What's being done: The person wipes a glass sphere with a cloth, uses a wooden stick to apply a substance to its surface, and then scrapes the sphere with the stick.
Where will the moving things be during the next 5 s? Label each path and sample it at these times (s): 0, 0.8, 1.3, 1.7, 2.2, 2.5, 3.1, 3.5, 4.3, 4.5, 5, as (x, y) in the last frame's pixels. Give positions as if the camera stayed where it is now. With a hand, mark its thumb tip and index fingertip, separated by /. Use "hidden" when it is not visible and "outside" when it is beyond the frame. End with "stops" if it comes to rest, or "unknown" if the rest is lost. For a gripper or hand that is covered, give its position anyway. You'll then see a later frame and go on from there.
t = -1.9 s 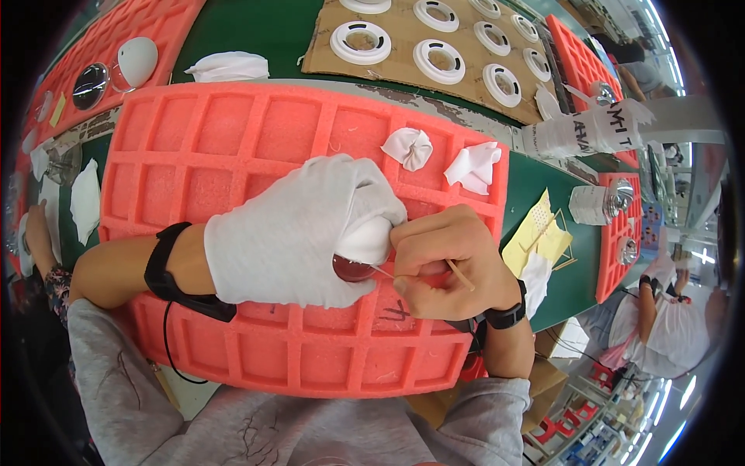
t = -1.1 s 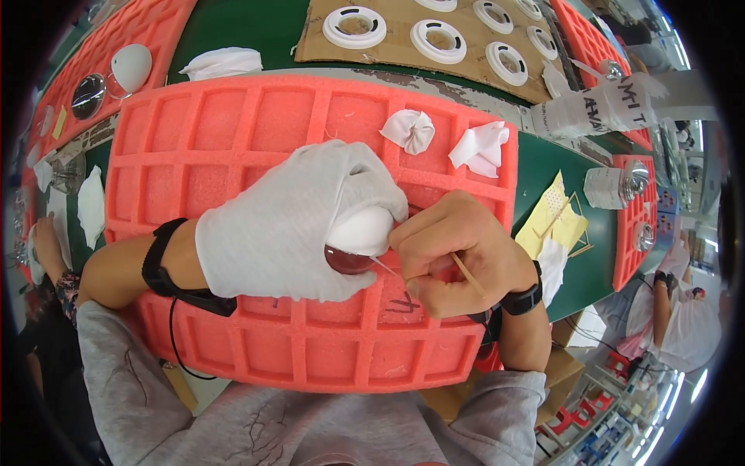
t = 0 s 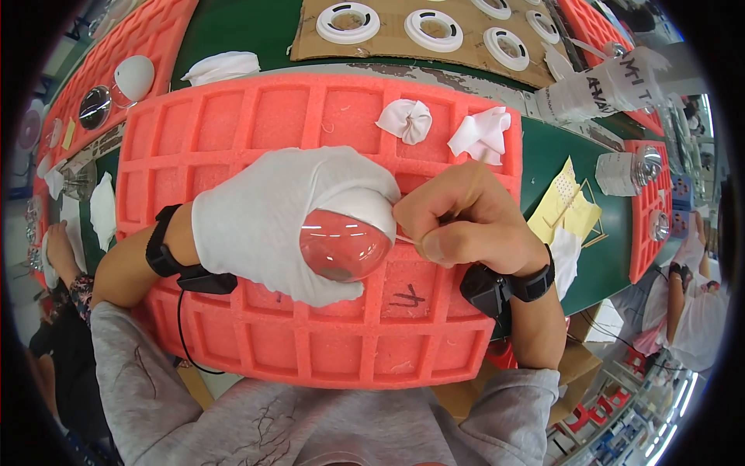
clear glass sphere with white cap: (348, 236) (352, 249) (385, 239) (394, 240) (353, 231) (347, 233) (349, 232) (345, 233) (343, 233) (343, 231) (340, 226)
thin wooden stick: (410, 241) (411, 209) (439, 193) (460, 203) (426, 196) (416, 216) (421, 226) (417, 256) (447, 299) (449, 298) (441, 283)
left hand: (356, 294)/(381, 220) (351, 269)/(369, 220) (372, 253)/(383, 206) (379, 261)/(391, 210) (363, 278)/(394, 210) (354, 279)/(394, 219) (352, 277)/(393, 215) (352, 282)/(386, 222) (352, 284)/(378, 227) (351, 285)/(380, 227) (345, 284)/(384, 214)
right hand: (433, 253)/(451, 254) (377, 236)/(414, 262) (411, 240)/(446, 260) (418, 248)/(455, 271) (398, 243)/(439, 266) (394, 253)/(438, 269) (402, 263)/(454, 259) (404, 279)/(440, 273) (412, 297)/(449, 281) stops

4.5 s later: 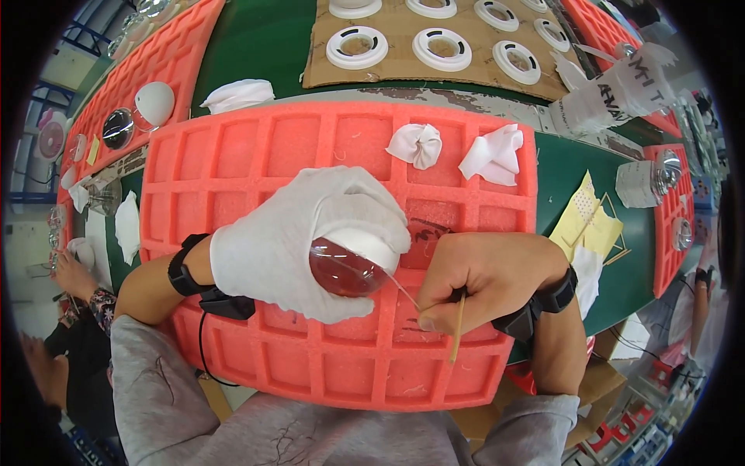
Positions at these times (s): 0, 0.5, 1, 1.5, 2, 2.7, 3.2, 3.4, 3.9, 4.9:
clear glass sphere with white cap: (353, 257) (350, 252) (354, 267) (370, 288) (370, 256) (359, 254) (375, 253) (371, 250) (362, 245) (375, 250)
thin wooden stick: (459, 324) (450, 308) (416, 258) (431, 228) (443, 180) (447, 246) (458, 246) (455, 245) hidden hidden
left hand: (361, 309)/(388, 253) (355, 308)/(392, 241) (364, 312)/(396, 252) (375, 306)/(381, 258) (386, 291)/(394, 245) (374, 299)/(393, 239) (384, 287)/(390, 246) (379, 297)/(380, 259) (370, 302)/(396, 239) (366, 274)/(388, 209)
right hand: (426, 324)/(464, 307) (424, 326)/(463, 310) (393, 299)/(414, 312) (388, 294)/(406, 310) (394, 263)/(424, 295) (416, 311)/(446, 332) (406, 273)/(404, 285) (401, 275)/(391, 267) (545, 121)/(526, 153) (604, 69)/(575, 147)

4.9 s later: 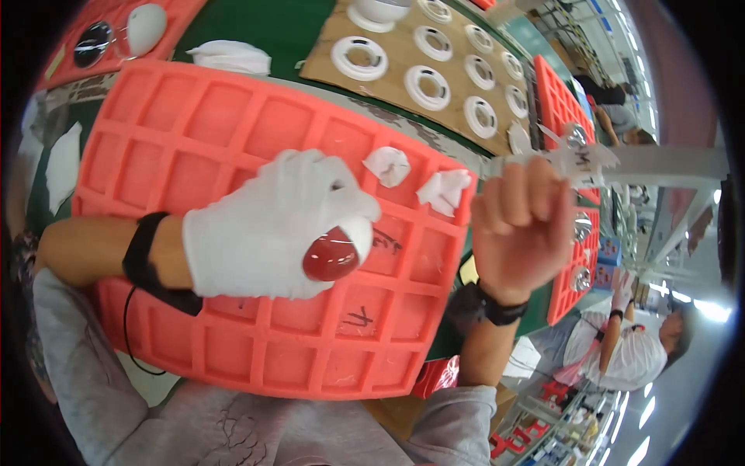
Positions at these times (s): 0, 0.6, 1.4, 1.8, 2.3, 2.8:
clear glass sphere with white cap: (338, 249) (333, 258) (327, 267) (324, 271) (327, 256) (314, 247)
thin wooden stick: hidden (488, 141) (288, 201) (290, 186) (428, 106) (376, 272)
left hand: (321, 270)/(361, 216) (343, 298)/(346, 239) (332, 279)/(328, 244) (329, 292)/(320, 265) (328, 279)/(322, 259) (326, 276)/(331, 245)
right hand: (564, 167)/(525, 208) (516, 140)/(431, 224) (351, 263)/(333, 295) (322, 225)/(343, 282) (434, 123)/(405, 217) (376, 293)/(351, 286)

